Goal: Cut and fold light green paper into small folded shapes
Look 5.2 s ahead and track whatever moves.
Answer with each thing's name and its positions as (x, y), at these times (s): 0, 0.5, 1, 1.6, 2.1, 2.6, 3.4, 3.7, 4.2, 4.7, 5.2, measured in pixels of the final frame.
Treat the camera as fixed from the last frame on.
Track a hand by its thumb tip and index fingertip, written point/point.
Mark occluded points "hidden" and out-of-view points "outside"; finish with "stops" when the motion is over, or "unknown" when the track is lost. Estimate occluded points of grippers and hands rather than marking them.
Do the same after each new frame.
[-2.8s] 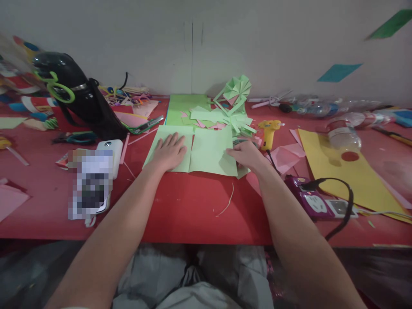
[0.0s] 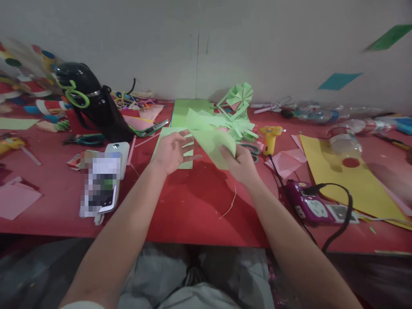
light green paper sheet: (215, 142) (210, 152) (208, 157) (210, 157) (212, 160) (211, 160) (213, 157) (213, 159) (213, 160) (214, 163) (214, 165)
left hand: (187, 138)/(193, 133) (202, 141)/(201, 133) (199, 143)/(194, 133) (205, 143)/(195, 132) (208, 142)/(197, 136) (197, 135)/(188, 131) (182, 130)/(178, 119) (181, 129)/(176, 118) (180, 128)/(177, 118) (179, 130)/(178, 120) (177, 127)/(178, 122)
right hand: (220, 147)/(213, 147) (215, 154)/(214, 149) (218, 146)/(215, 145) (219, 148)/(221, 143) (218, 148)/(221, 143) (218, 147)/(219, 145) (221, 146)/(222, 146) (221, 146)/(221, 148) (221, 148)/(221, 146) (221, 148)/(221, 149) (220, 149)/(220, 150)

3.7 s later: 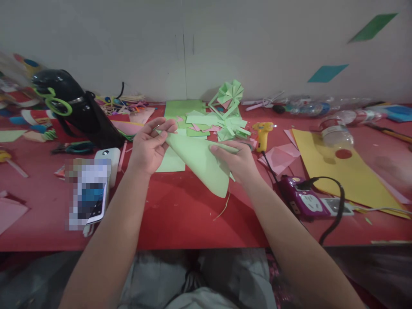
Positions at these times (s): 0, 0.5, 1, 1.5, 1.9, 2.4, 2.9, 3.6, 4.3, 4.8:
light green paper sheet: (203, 160) (204, 161) (205, 164) (206, 166) (207, 162) (201, 159) (199, 160) (202, 159) (209, 148) (210, 145)
left hand: (169, 131)/(163, 121) (168, 131)/(164, 120) (168, 133)/(166, 123) (165, 130)/(166, 124) (195, 140)/(192, 139) (182, 132)/(175, 133) (170, 128)/(166, 132) (186, 132)/(181, 144) (200, 144)/(196, 149) (201, 142)/(196, 155)
right hand: (211, 147)/(212, 148) (210, 148)/(212, 146) (211, 149)/(212, 149) (210, 149)/(210, 150) (215, 144)/(217, 146) (212, 144)/(214, 144) (207, 147)/(209, 147) (213, 142)/(214, 143) (224, 135)/(225, 136) (226, 134)/(228, 134)

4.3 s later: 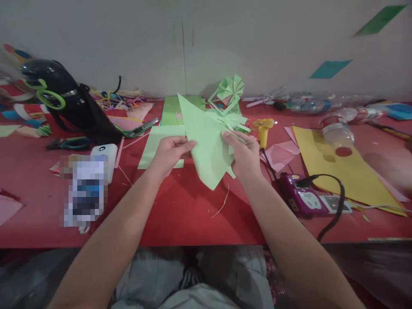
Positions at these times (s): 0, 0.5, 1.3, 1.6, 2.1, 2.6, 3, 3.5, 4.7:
light green paper sheet: (207, 144) (209, 141) (211, 134) (205, 132) (194, 167) (188, 176) (190, 174) (179, 159) (186, 162)
left hand: (199, 140)/(194, 146) (200, 138)/(194, 151) (198, 141)/(194, 150) (185, 137)/(185, 140) (180, 158)/(177, 159) (183, 155)/(185, 157) (184, 151)/(187, 154) (165, 141)/(165, 143) (183, 136)/(177, 139)
right hand: (223, 131)/(224, 132) (226, 130)/(228, 130) (230, 129)/(231, 129) (224, 133)/(224, 134) (221, 133)/(223, 129) (204, 158)/(201, 162) (203, 160)/(202, 163) (228, 149)/(228, 152) (197, 155)/(201, 160)

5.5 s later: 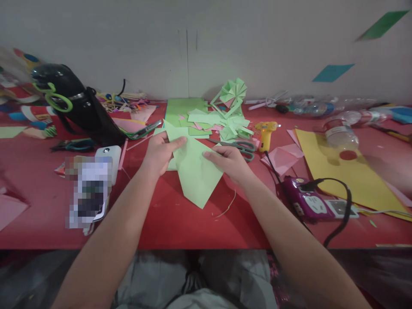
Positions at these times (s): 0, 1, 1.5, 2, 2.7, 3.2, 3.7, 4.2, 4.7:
light green paper sheet: (196, 168) (194, 172) (192, 173) (193, 172) (194, 165) (194, 167) (197, 158) (195, 161) (199, 151)
left hand: (190, 138)/(184, 134) (171, 124)/(167, 133) (166, 119)/(166, 128) (160, 115)/(166, 127) (178, 126)/(172, 137) (169, 122)/(167, 132) (190, 138)/(185, 142) (186, 133)/(176, 149) (188, 132)/(185, 146)
right hand: (203, 153)/(204, 158) (200, 155)/(201, 160) (200, 156)/(199, 161) (200, 156)/(200, 161) (204, 151)/(205, 157) (202, 154)/(203, 160) (208, 147)/(207, 151) (206, 147)/(205, 150) (213, 143)/(212, 147)

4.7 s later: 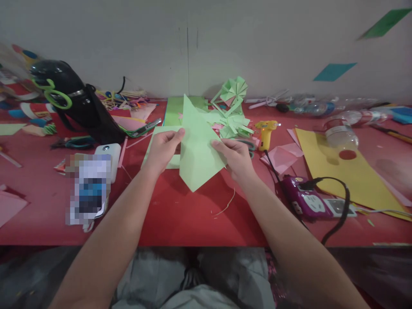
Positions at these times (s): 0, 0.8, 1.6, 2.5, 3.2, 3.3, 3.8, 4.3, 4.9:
light green paper sheet: (198, 149) (198, 150) (197, 151) (196, 153) (193, 161) (192, 160) (193, 164) (190, 168) (176, 179)
left hand: (187, 130)/(185, 144) (194, 136)/(194, 134) (192, 135)/(187, 140) (190, 134)/(186, 138) (179, 131)/(177, 133) (180, 132)/(178, 133) (179, 132)/(175, 131) (172, 126)/(171, 129) (188, 135)/(186, 138)
right hand: (213, 141)/(211, 146) (212, 142)/(211, 146) (214, 141)/(214, 148) (211, 144)/(211, 149) (205, 149)/(206, 157) (205, 149)/(206, 157) (204, 151)/(205, 158) (199, 155)/(208, 165) (199, 150)/(199, 141)

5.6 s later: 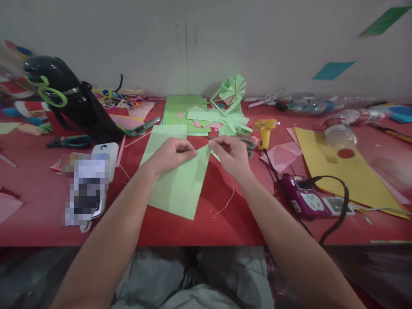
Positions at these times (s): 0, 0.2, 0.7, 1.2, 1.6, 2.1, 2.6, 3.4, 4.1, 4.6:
light green paper sheet: (182, 183) (194, 170) (187, 173) (186, 175) (175, 144) (213, 135) (202, 153) (194, 188) (202, 147) (214, 159)
left hand: (200, 154)/(196, 158) (191, 154)/(187, 157) (182, 154)/(182, 158) (184, 152)/(187, 157) (161, 133)/(161, 136) (211, 164)/(212, 162) (193, 145)/(188, 145) (199, 156)/(200, 161) (191, 139)/(188, 136) (176, 150)/(186, 148)
right hand: (212, 141)/(212, 147) (229, 131)/(228, 136) (224, 146)/(215, 139) (208, 158)/(208, 162) (236, 139)/(236, 143) (209, 142)/(209, 142) (204, 154)/(205, 142) (207, 169)/(202, 161) (209, 149)/(207, 146) (220, 145)/(212, 139)

